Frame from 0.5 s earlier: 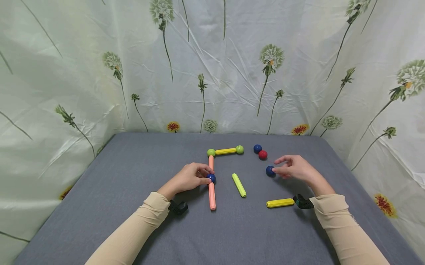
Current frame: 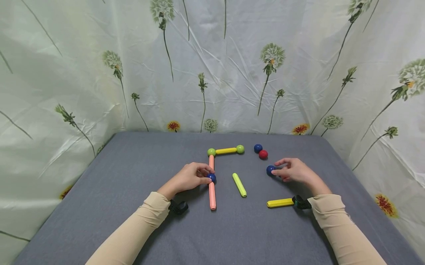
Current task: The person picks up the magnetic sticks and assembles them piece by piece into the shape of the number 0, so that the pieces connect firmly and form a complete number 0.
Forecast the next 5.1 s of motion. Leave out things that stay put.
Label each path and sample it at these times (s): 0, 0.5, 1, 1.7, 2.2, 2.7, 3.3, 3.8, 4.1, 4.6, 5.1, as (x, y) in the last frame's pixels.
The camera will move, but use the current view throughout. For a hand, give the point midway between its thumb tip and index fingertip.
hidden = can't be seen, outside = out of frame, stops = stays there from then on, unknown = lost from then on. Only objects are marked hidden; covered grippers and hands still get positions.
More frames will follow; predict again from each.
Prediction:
dark blue magnetic ball: (271, 170) (270, 170) (271, 170) (257, 177) (244, 191) (237, 201) (231, 209) (227, 212) (225, 213) (221, 213) (219, 213)
right hand: (273, 171) (271, 172) (272, 173) (257, 181) (244, 195) (237, 205) (231, 212) (226, 215) (224, 216) (221, 217) (218, 217)

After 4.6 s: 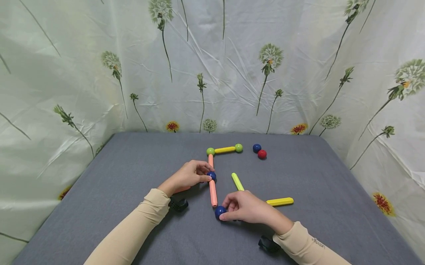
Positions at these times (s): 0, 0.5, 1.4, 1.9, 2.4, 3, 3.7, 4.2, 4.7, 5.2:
dark blue magnetic ball: (220, 213) (218, 213) (213, 213) stops
left hand: (211, 177) (211, 177) (212, 177) (211, 177) (209, 177) (204, 185) (212, 213) (214, 215) stops
right hand: (220, 216) (217, 217) (213, 217) (213, 216) (212, 216) (216, 215) (229, 189) (215, 173) (185, 178) (181, 184)

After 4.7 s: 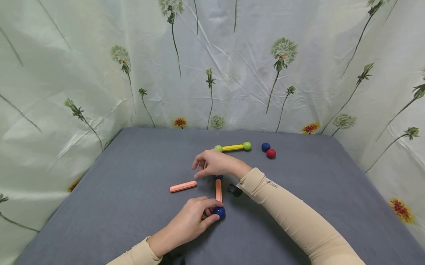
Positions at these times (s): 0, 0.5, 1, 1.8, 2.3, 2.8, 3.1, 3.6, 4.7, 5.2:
salmon pink magnetic stick: (183, 186) (183, 186) (183, 187) (183, 182) (201, 170) (223, 172) (233, 179) (240, 193) (238, 209) (236, 210)
right hand: (192, 175) (188, 181) (188, 185) (190, 182) (208, 172) (231, 176) (241, 183) (250, 198) (247, 213) (244, 213)

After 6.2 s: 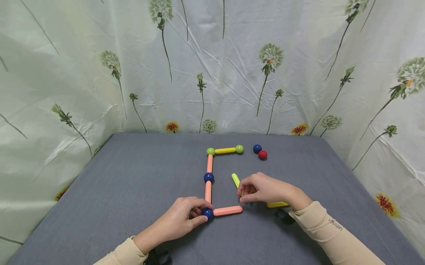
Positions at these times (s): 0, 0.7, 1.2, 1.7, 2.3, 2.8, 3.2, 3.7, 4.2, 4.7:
red magnetic ball: (262, 155) (262, 155) (262, 155) (262, 155) (262, 155) (263, 156) (263, 157) (263, 158) (265, 164) (259, 174)
right hand: (239, 202) (261, 163) (264, 154) (262, 154) (261, 155) (262, 157) (262, 157) (261, 159) (262, 165) (257, 177)

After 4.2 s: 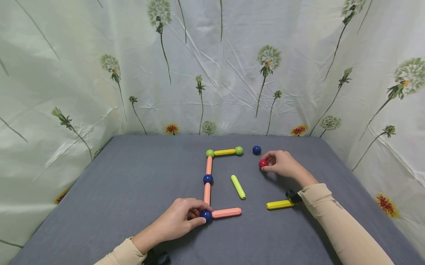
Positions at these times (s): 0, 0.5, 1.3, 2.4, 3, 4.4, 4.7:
red magnetic ball: (264, 165) (258, 175) (250, 199) (244, 210) stops
left hand: (208, 218) (206, 217) (205, 217) (205, 217) (205, 217) (222, 217) (224, 218)
right hand: (261, 167) (256, 178) (248, 203) (242, 212) (242, 215) (237, 187) (236, 187)

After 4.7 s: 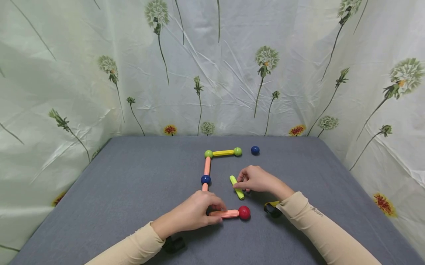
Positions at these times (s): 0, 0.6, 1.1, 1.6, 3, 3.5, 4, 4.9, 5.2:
left hand: (223, 218) (223, 218) (223, 218) (222, 218) (227, 217) (233, 216) (241, 213) stops
right hand: (235, 188) (235, 189) (239, 188) (241, 192) (241, 194) (245, 188) (256, 168) (258, 148) (255, 149)

